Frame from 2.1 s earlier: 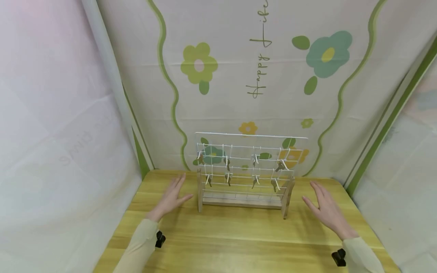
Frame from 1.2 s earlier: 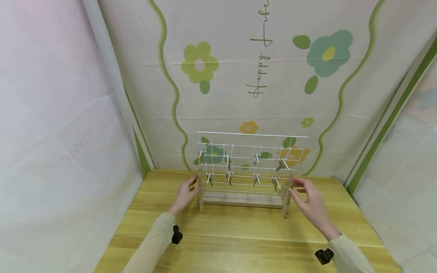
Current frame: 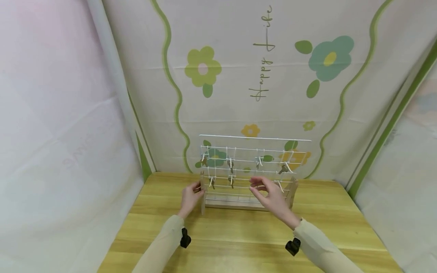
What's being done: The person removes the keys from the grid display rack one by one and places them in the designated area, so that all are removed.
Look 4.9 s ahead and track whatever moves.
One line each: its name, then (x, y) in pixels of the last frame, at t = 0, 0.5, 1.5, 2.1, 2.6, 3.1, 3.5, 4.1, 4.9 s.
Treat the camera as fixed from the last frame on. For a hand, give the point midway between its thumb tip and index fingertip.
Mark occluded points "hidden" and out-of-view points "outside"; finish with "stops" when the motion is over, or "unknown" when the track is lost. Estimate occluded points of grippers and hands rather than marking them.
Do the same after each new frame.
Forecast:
silver key with ring: (205, 162) (205, 162) (205, 162) (204, 162) (204, 163) (203, 165) (202, 168) (203, 175) (213, 209)
right hand: (251, 186) (227, 183) (206, 165) (205, 160) (203, 161) (203, 163) (202, 165) (206, 174) (217, 207)

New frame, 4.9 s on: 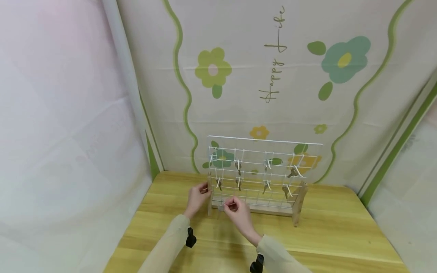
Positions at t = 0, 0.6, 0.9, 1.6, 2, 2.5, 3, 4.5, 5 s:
silver key with ring: (220, 211) (219, 233) stops
right hand: (224, 208) (224, 232) (222, 233) (223, 233) (223, 234) (224, 230) (230, 212) (238, 166) (238, 166)

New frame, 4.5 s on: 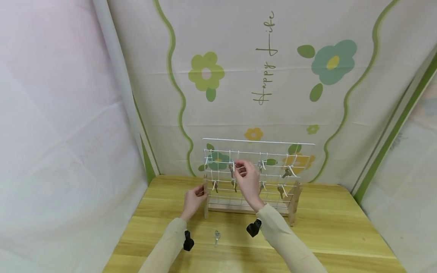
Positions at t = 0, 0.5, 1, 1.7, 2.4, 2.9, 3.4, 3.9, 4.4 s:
silver key with ring: (232, 170) (232, 170) (231, 172) (231, 176) (227, 188) (228, 212) (227, 229) (227, 234) (227, 235)
right hand: (234, 167) (233, 167) (234, 170) (235, 175) (231, 187) (232, 212) (231, 228) (231, 233) (231, 235)

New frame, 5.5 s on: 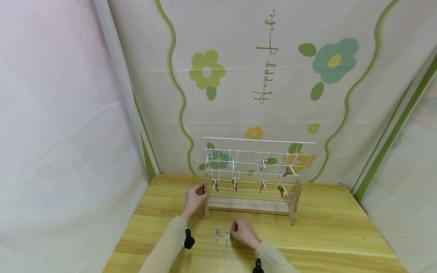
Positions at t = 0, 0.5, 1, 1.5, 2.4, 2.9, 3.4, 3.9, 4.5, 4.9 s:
silver key with ring: (262, 166) (262, 166) (262, 166) (262, 166) (261, 167) (261, 169) (259, 172) (258, 175) (250, 197) (245, 214)
right hand: (233, 236) (235, 225) (247, 202) (264, 179) (265, 165) (264, 167) (263, 170) (264, 173) (254, 195) (249, 212)

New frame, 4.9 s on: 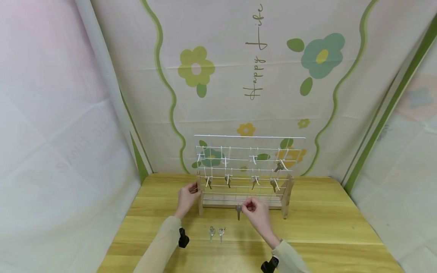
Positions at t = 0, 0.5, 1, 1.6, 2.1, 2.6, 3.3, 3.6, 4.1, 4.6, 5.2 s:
silver key with ring: (238, 211) (236, 223) (233, 231) stops
right hand: (243, 209) (240, 222) (238, 230) (236, 230) (235, 231) (235, 230) (258, 199) (270, 189) (286, 172) (284, 166) (283, 165)

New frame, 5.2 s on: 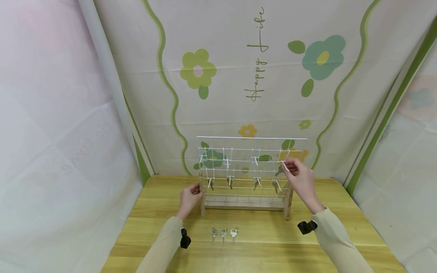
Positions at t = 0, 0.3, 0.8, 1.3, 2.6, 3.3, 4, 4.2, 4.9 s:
silver key with ring: (280, 170) (282, 172) (284, 176) (284, 183) (252, 231) (246, 233) stops
right hand: (285, 166) (287, 168) (291, 172) (290, 181) (253, 227) (245, 228) (244, 230) (244, 231) (240, 220)

